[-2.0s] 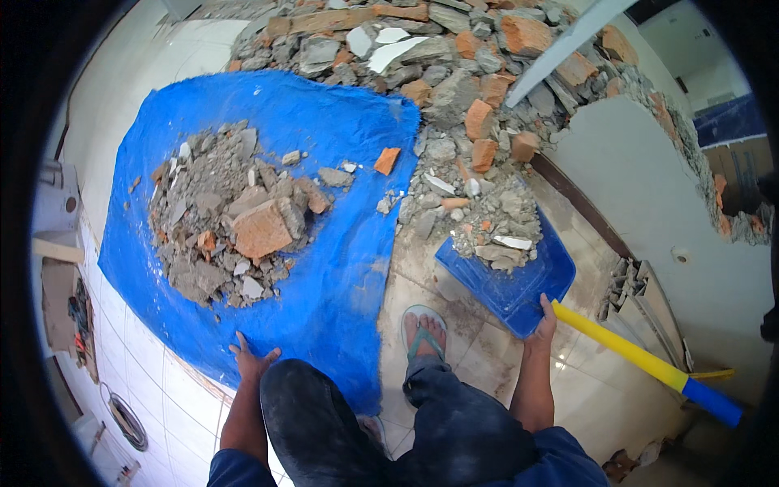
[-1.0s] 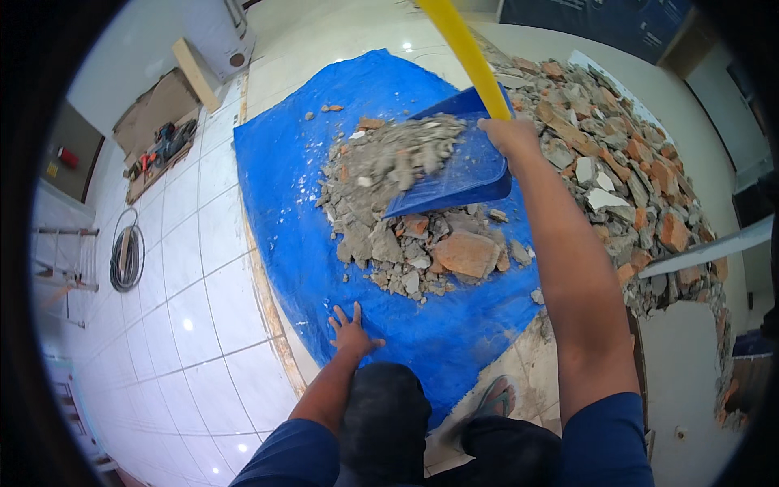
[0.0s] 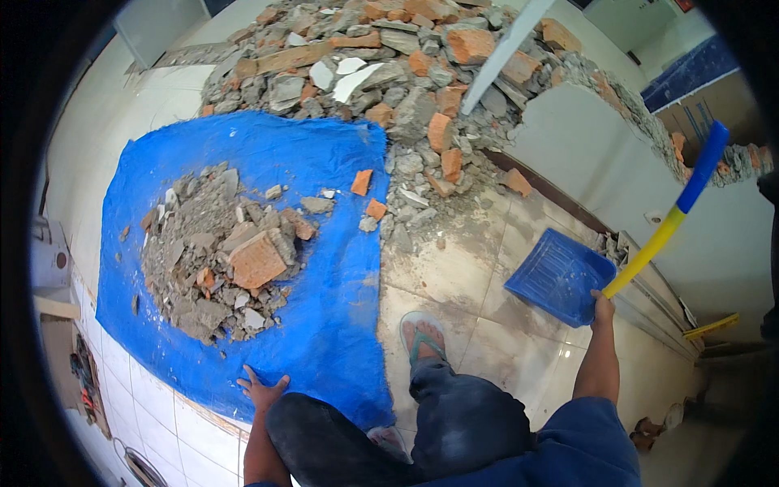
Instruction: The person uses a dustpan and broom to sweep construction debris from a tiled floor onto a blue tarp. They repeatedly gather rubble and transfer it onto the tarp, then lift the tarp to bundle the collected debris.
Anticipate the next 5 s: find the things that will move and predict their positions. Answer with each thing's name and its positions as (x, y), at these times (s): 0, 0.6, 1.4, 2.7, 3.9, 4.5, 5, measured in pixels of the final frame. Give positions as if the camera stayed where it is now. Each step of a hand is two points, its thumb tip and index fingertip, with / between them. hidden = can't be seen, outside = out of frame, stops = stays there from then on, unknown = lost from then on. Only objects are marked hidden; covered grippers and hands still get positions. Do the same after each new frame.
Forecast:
blue dustpan with yellow handle: (562, 278) (506, 207) (477, 236) (210, 201) (507, 309) (442, 219) (480, 251)
right hand: (593, 290)/(597, 287) (530, 205)/(534, 201) (492, 238)/(497, 239) (201, 159)/(225, 148) (530, 341)/(536, 334) (437, 230)/(441, 235) (489, 268)/(487, 264)

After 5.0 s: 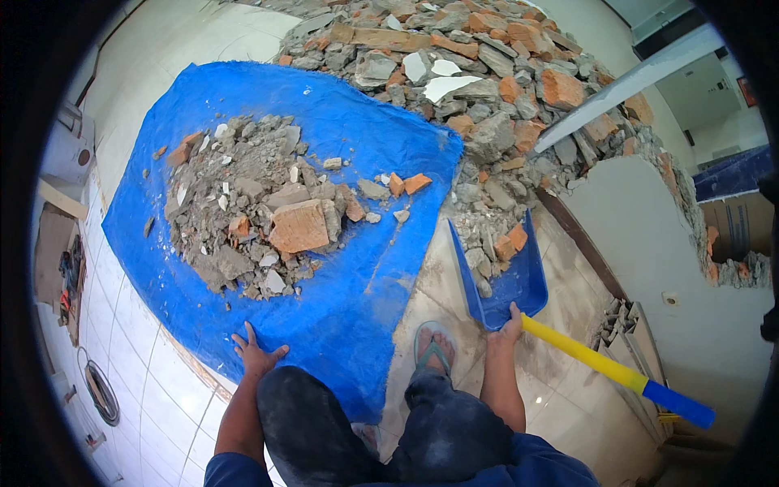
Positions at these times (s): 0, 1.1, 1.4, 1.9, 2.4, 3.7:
blue dustpan with yellow handle: (509, 282) (248, 123) (452, 181) (576, 320) (526, 238) (518, 244)
right hand: (513, 301)/(511, 297) (257, 89)/(295, 63) (503, 185)/(512, 180) (599, 342)/(601, 342) (541, 236)/(546, 235) (543, 261)/(541, 252)

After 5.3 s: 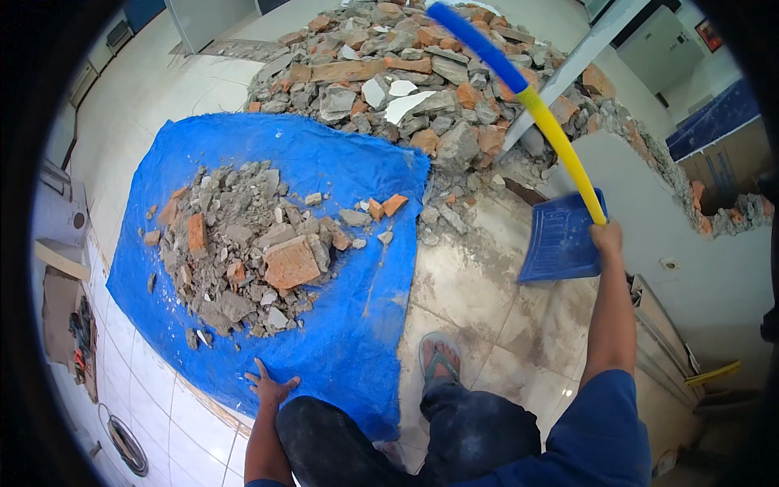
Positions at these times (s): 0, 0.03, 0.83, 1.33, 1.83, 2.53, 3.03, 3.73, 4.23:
blue dustpan with yellow handle: (564, 239) (559, 238) (550, 256) (470, 227) (489, 249) (466, 220) (209, 186) (502, 214) (552, 298)
left hand: (298, 383)/(252, 359) (298, 383)/(252, 359) (299, 384)/(251, 361) (299, 386)/(251, 362) (298, 385)/(250, 362) (305, 380)/(258, 358) (307, 379)/(263, 357) (301, 379)/(255, 359) (414, 277)/(378, 258)
right hand: (593, 227)/(601, 221) (590, 225)/(597, 220) (587, 256)/(590, 252) (479, 233)/(486, 239) (505, 262)/(507, 260) (507, 229)/(505, 223) (207, 141)/(234, 125) (545, 225)/(549, 222) (581, 312)/(588, 308)

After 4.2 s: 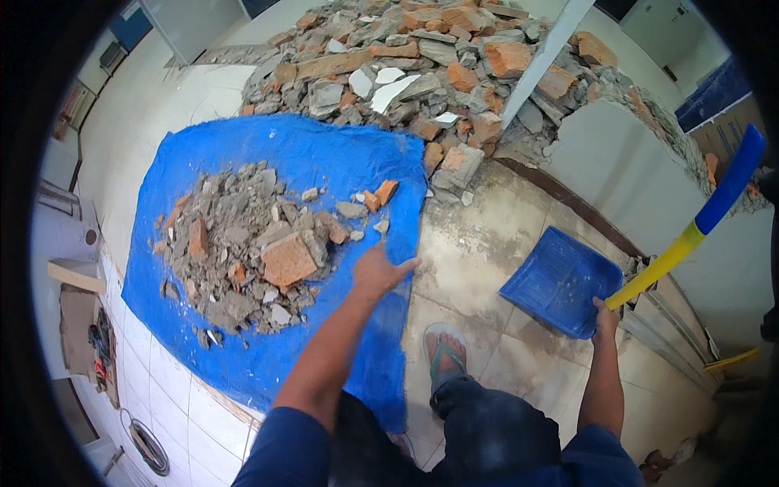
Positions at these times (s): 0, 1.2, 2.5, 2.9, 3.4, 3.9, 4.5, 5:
blue dustpan with yellow handle: (564, 282) (443, 211) (421, 210) (235, 203) (216, 178) (541, 205) (553, 225) (440, 201)
blue tarp: (278, 258) (248, 254) (268, 264) (268, 264) (268, 264) (268, 264) (268, 264) (240, 260)
left hand: (414, 266)/(378, 249) (324, 242)/(325, 253) (307, 371)/(272, 352) (319, 388)/(274, 359) (320, 386)/(275, 359) (313, 387)/(269, 362) (402, 235)/(363, 202) (295, 205)/(294, 210)
right hand: (594, 297)/(601, 293) (469, 202)/(476, 210) (469, 189)/(466, 184) (232, 156)/(253, 150) (201, 130)/(229, 109) (593, 206)/(599, 199) (588, 231)/(591, 228) (466, 183)/(477, 183)

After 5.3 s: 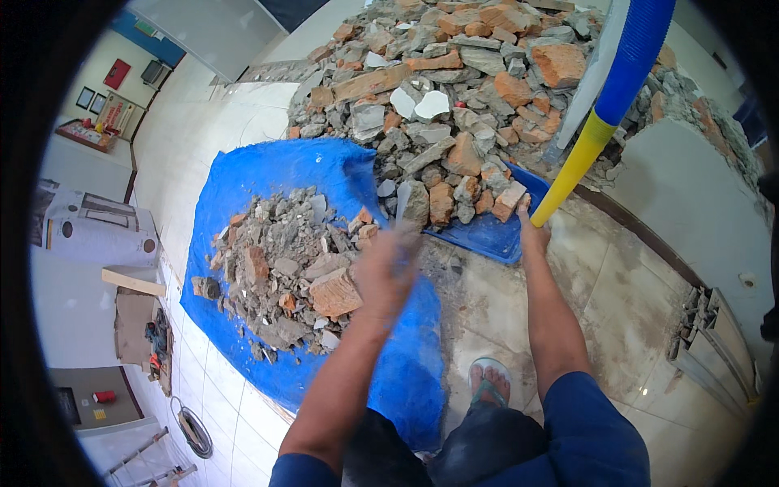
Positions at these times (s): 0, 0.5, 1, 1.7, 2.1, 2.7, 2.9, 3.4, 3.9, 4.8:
blue dustpan with yellow handle: (492, 225) (499, 224) (541, 268) (494, 270) (321, 246) (463, 221) (564, 259) (588, 275) (552, 259) (473, 217)
grey concrete slab piece: (411, 205) (413, 201) (488, 264) (373, 318) (263, 319) (287, 325) (296, 336) stops
orange brick chunk: (441, 203) (441, 203) (511, 267) (437, 313) (278, 307) (360, 376) stops
left hand: (412, 248)/(402, 221) (434, 213)/(395, 201) (497, 262)/(466, 242) (393, 308)/(355, 287) (269, 288)/(275, 289) (309, 332)/(282, 323) (316, 337)/(291, 326) (469, 232)/(415, 196) (332, 241)/(342, 249) (338, 261)/(340, 253)
right hand: (521, 208)/(532, 211) (520, 220)/(530, 219) (562, 276)/(566, 269) (519, 270)/(518, 259) (298, 210)/(319, 176) (512, 214)/(524, 193) (616, 283)/(623, 275) (623, 292)/(629, 287) (587, 279)/(594, 275) (497, 219)/(508, 220)

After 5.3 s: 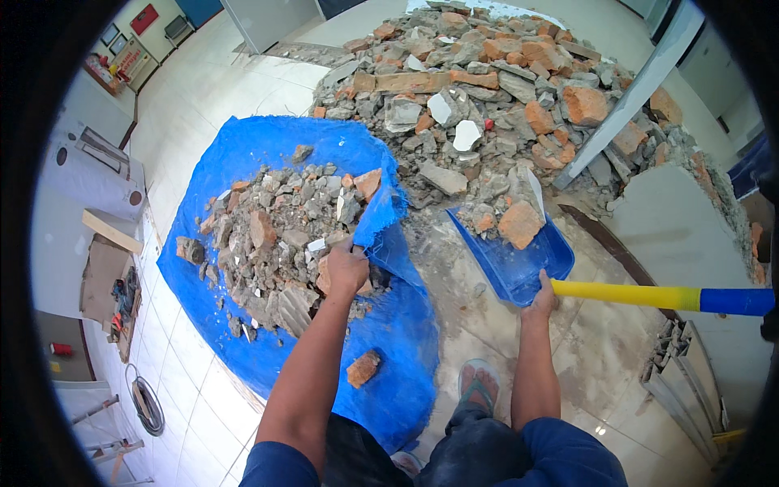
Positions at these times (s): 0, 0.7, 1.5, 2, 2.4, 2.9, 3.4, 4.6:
blue dustpan with yellow handle: (521, 253) (464, 193) (453, 195) (565, 263) (564, 249) (561, 244) stops
blue tarp: (304, 268) (324, 271) (324, 271) (324, 271) (324, 271) (324, 271) (322, 292) (196, 210)
orange brick chunk: (363, 369) (364, 352) (365, 338) (382, 315) (383, 314) (383, 314) (383, 314) hidden
left hand: (358, 244)/(359, 236) (433, 335)/(423, 285) (371, 348)/(359, 317) (391, 344)/(376, 309) (358, 346)/(346, 331) (349, 441)/(341, 450) (370, 418)/(386, 421) (229, 240)/(239, 273)
right hand: (541, 268)/(543, 267) (496, 183)/(501, 178) (490, 182)/(503, 173) (600, 278)/(606, 283) (602, 258)/(612, 271) (479, 220)/(501, 192) (453, 212)/(468, 216) (248, 256)/(265, 272)

